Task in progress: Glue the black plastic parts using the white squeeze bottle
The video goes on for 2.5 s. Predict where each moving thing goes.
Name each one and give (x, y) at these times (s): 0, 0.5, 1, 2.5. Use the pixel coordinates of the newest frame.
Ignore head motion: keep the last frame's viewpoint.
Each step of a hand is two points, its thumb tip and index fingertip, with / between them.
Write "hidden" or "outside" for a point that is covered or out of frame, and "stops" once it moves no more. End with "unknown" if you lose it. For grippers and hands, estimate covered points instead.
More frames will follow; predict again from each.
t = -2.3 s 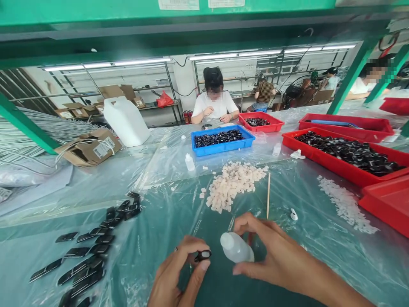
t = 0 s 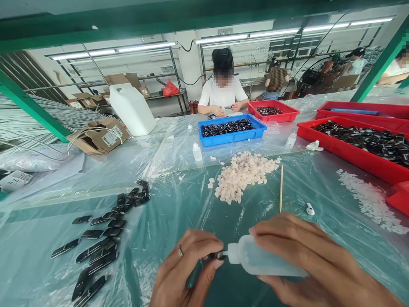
white squeeze bottle: (265, 257) (268, 244) (268, 232) (266, 257)
black plastic part: (215, 255) (213, 251) stops
right hand: (270, 265)/(254, 243) (267, 252)/(260, 230) (265, 241)/(263, 221) (266, 261)/(256, 251)

